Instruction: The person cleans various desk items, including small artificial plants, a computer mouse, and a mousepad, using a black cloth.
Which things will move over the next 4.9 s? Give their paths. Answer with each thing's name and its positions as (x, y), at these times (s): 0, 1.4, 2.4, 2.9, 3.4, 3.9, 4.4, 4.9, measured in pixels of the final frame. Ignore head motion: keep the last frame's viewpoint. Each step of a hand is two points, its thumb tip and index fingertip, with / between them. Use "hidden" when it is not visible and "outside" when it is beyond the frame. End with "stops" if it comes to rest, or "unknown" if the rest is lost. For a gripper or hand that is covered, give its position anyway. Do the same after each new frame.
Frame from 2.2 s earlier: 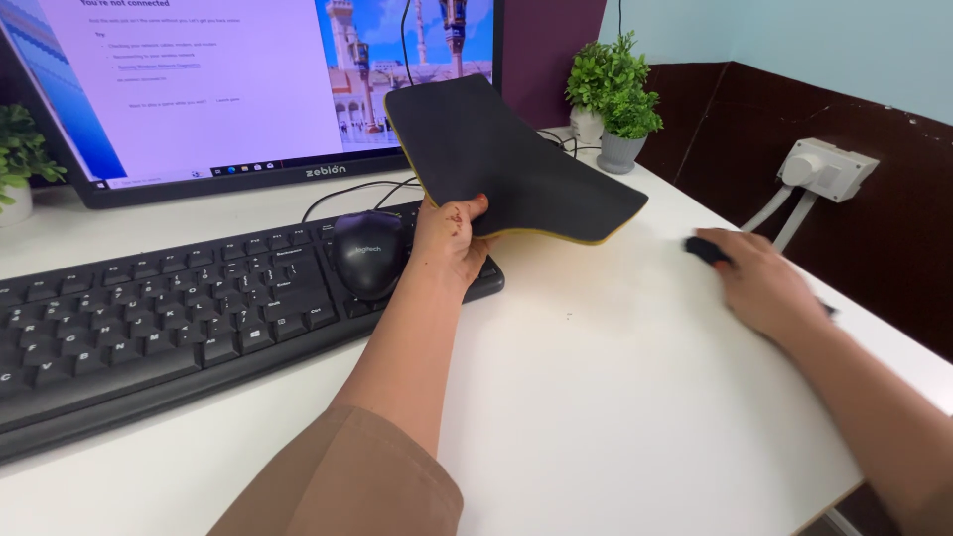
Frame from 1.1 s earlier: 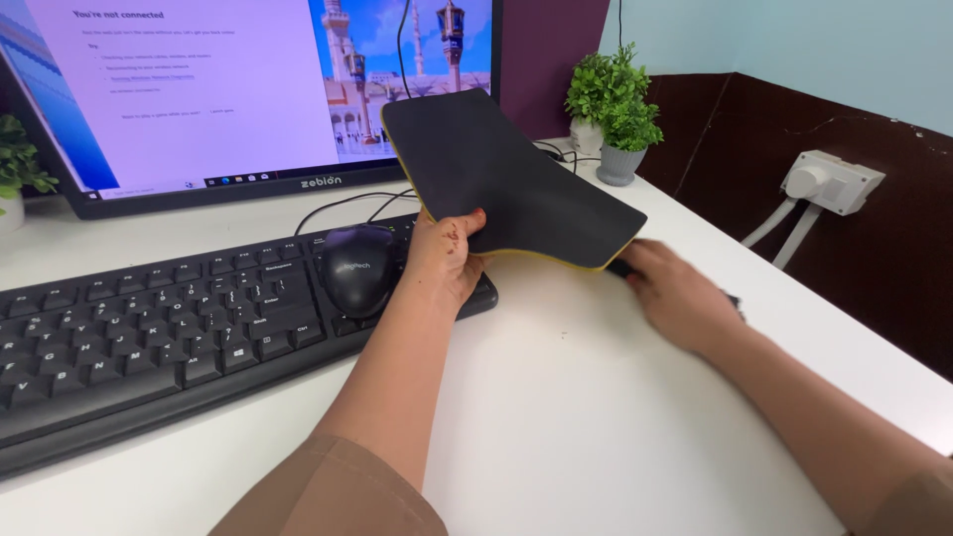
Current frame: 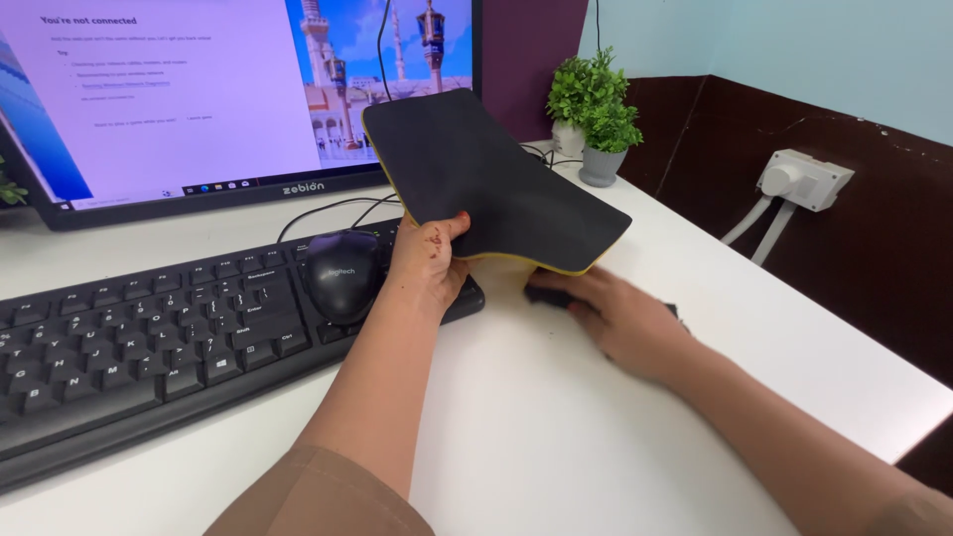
black mousepad with yellow edge: (488, 183) (476, 194) (494, 192) (541, 210) (568, 217) (616, 227) (639, 272) (669, 298)
black cloth: (551, 295) (581, 324) (620, 386) (653, 265) (626, 348) (723, 311) (843, 279) (788, 248)
left hand: (469, 220)/(449, 179) (468, 222)/(448, 179) (474, 221)/(456, 179) (494, 226)/(475, 176) (511, 227)/(494, 176) (543, 240)/(528, 191) (551, 270)/(544, 229) (573, 295)/(582, 263)
right hand: (582, 306)/(559, 278) (608, 344)/(558, 309) (657, 404)/(600, 369) (663, 276)/(645, 245) (652, 370)/(607, 334) (745, 326)/(716, 289) (841, 295)/(838, 249) (794, 252)/(793, 202)

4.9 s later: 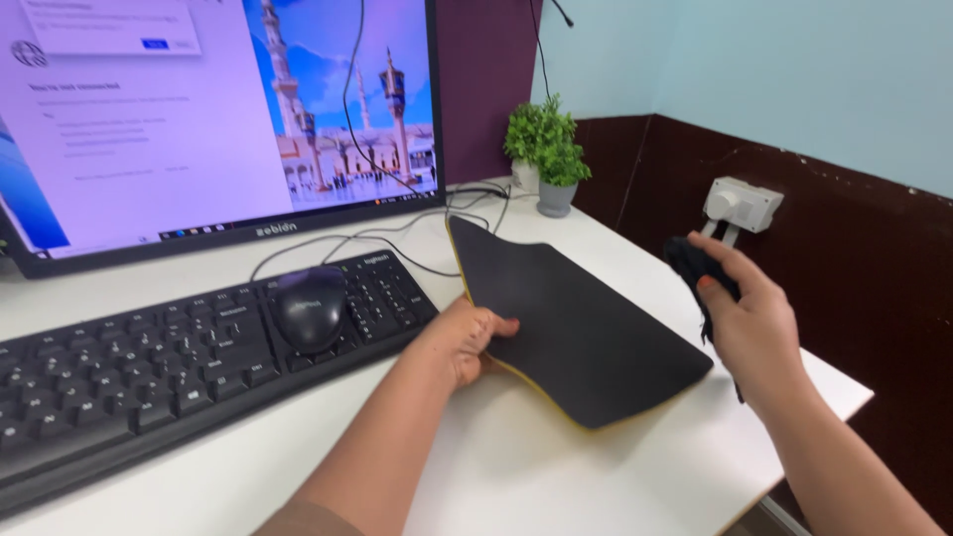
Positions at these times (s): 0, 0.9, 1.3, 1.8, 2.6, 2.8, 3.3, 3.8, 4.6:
black mousepad with yellow edge: (573, 328) (646, 365) (643, 378) (640, 377) (641, 350) stops
black cloth: (697, 275) (619, 292) (615, 301) (604, 299) (480, 265) (440, 262) (393, 287) (408, 287) (444, 208)
black wired computer mouse: (308, 307) (308, 307) (308, 307) (308, 307) (308, 307) (308, 307) (322, 321) (336, 334) (427, 270)
left hand: (520, 325)/(528, 294) (597, 335)/(588, 308) (549, 317)/(507, 282) (558, 328)/(523, 296) (421, 295)/(400, 243) (373, 296)/(347, 242) (366, 290)/(322, 287) (368, 301)/(291, 263) (394, 236)/(402, 235)
right hand: (702, 280)/(698, 235) (637, 302)/(620, 268) (636, 306)/(616, 274) (622, 310)/(601, 277) (498, 273)/(476, 240) (458, 271)/(436, 240) (412, 295)/(385, 260) (424, 295)/(403, 257) (457, 226)/(448, 180)

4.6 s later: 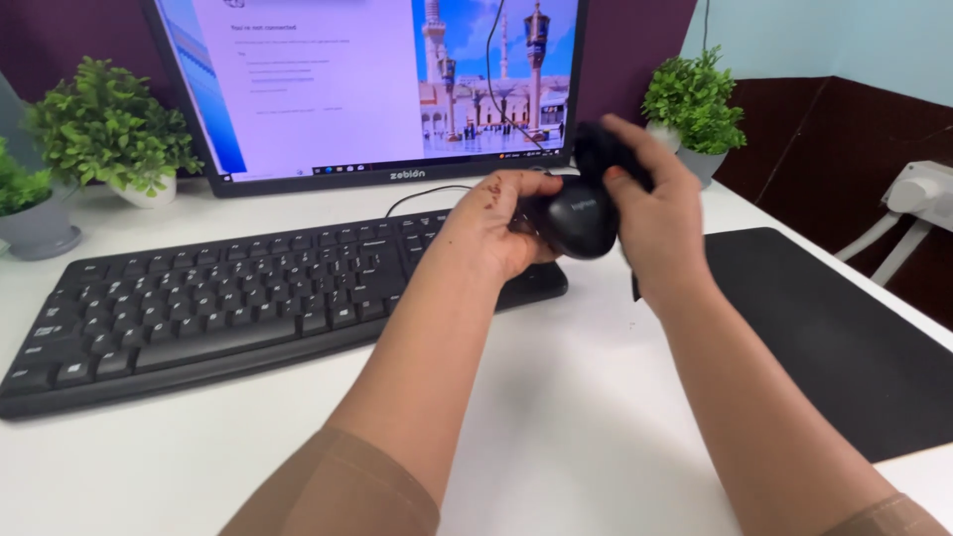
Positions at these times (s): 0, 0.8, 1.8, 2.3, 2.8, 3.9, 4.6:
black cloth: (602, 153) (544, 194) (612, 205) (786, 248) (893, 287) (902, 291) (673, 209)
black wired computer mouse: (575, 217) (529, 209) (562, 209) (689, 220) (772, 300) (836, 318) hidden
left hand: (537, 182)/(545, 182) (508, 188)/(539, 181) (532, 177)/(537, 168) (648, 182)/(650, 176) (742, 252)/(667, 261) (873, 346)/(764, 276) (577, 245)/(541, 202)
right hand: (612, 174)/(611, 122) (563, 213)/(541, 159) (612, 209)/(616, 152) (789, 221)/(780, 175) (908, 258)/(902, 211) (917, 264)/(915, 216) (680, 204)/(667, 161)

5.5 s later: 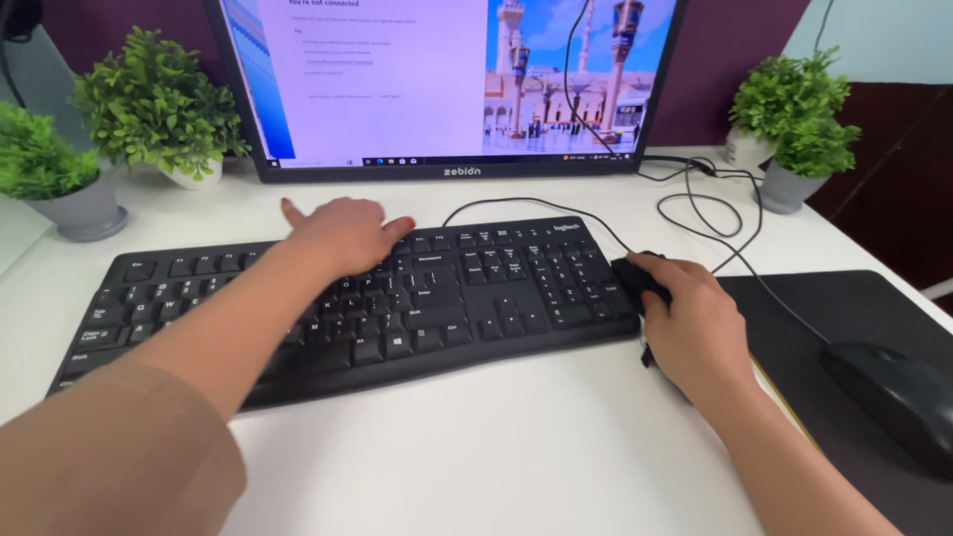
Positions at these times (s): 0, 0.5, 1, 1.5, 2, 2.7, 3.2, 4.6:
black cloth: (637, 286) (627, 285) (627, 285) (629, 281) (642, 280) (643, 352) (622, 329) (551, 354)
black keyboard: (372, 313) (372, 313) (372, 313) (363, 324) (255, 419) (264, 329) (328, 310) (330, 267)
left hand: (410, 215)/(370, 243) (272, 236)/(227, 260) (175, 241)/(153, 277) (82, 281)/(118, 292) (6, 297)/(133, 263) (71, 240)/(127, 200) (132, 249)/(193, 210) (148, 253)/(197, 238)
right hand: (650, 297)/(632, 256) (632, 300)/(619, 255) (636, 299)/(619, 257) (644, 291)/(628, 257) (651, 296)/(645, 252) (643, 378)/(642, 319) (635, 348)/(624, 294) (462, 327)/(448, 285)

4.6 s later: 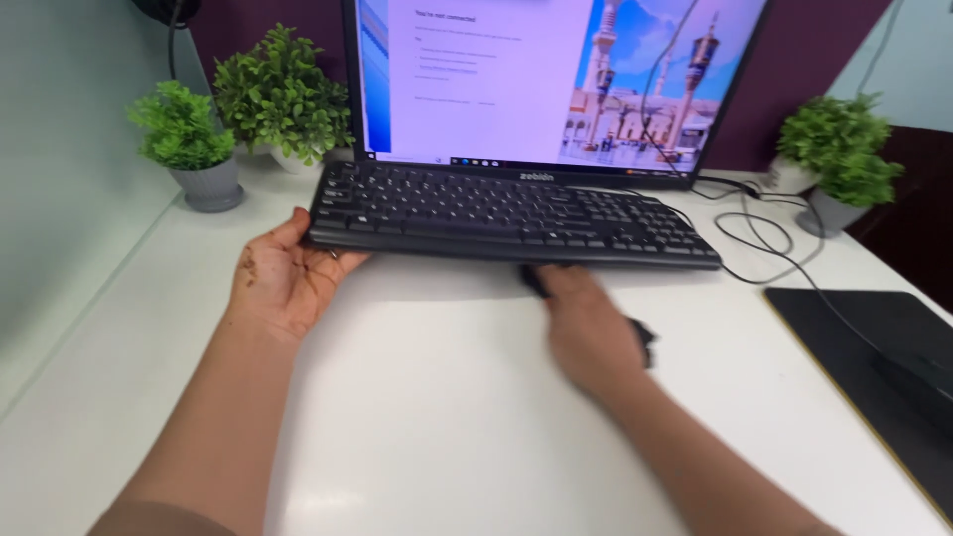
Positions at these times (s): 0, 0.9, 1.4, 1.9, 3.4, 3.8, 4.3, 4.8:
black cloth: (633, 331) (615, 315) (460, 331) (635, 319) (657, 430) (725, 365) (705, 325) (727, 360)
left hand: (298, 211)/(337, 204) (292, 219)/(330, 216) (297, 226)/(337, 221) (307, 240)/(347, 226) (313, 236)/(345, 225) (311, 238)/(343, 227) (311, 239)/(344, 229) (318, 237)/(349, 228)
right hand: (554, 302)/(540, 267) (529, 281)/(537, 259) (452, 361)/(430, 309) (647, 339)/(635, 307) (677, 430)/(636, 399) (694, 382)/(676, 316) (643, 321)/(623, 291) (701, 368)/(673, 317)

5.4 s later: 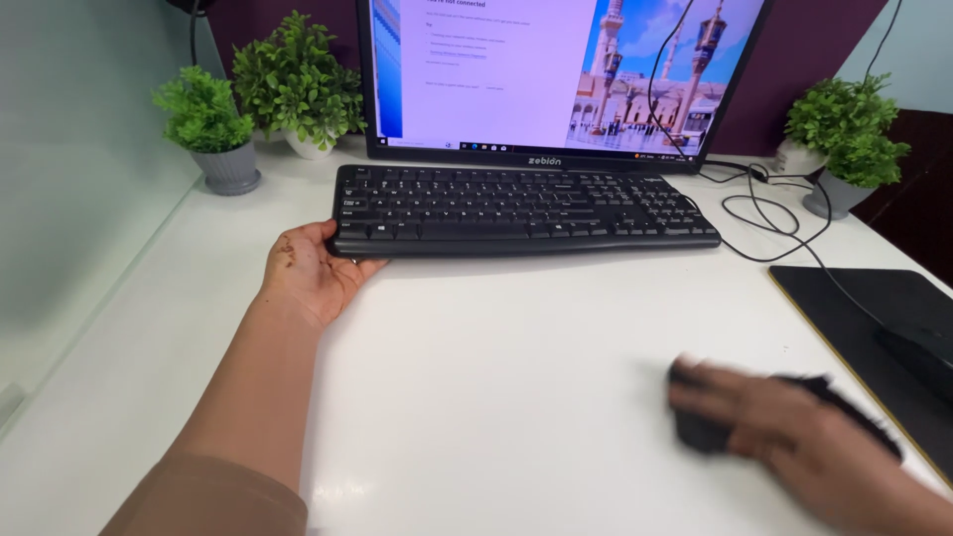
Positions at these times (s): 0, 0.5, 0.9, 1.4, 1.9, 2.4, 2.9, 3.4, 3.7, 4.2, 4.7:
black cloth: (730, 417) (662, 349) (713, 359) (624, 405) (606, 308) (670, 459) (756, 347) (690, 336) (664, 338) (708, 313) (709, 313)
black keyboard: (518, 211) (522, 215) (524, 216) (522, 214) (520, 215) (526, 220) (528, 228) (535, 213) (534, 211) (527, 225) (540, 239)
left hand: (325, 227)/(354, 220) (328, 229)/(360, 219) (327, 227)/(360, 220) (325, 229)/(356, 223) (321, 228)/(352, 223) (327, 230)/(363, 224) (341, 226)/(379, 221) (343, 225)/(372, 221) (345, 221)/(371, 215) (305, 225)/(343, 224) (347, 202)/(344, 268)
right hand: (741, 449)/(677, 391) (610, 370)/(563, 321) (710, 379)/(654, 324) (585, 454)/(514, 416) (580, 318)/(560, 281) (617, 533)/(576, 513) (716, 354)/(671, 312) (679, 352)/(631, 306) (630, 346)/(582, 305) (714, 322)/(695, 281) (713, 323)/(702, 281)

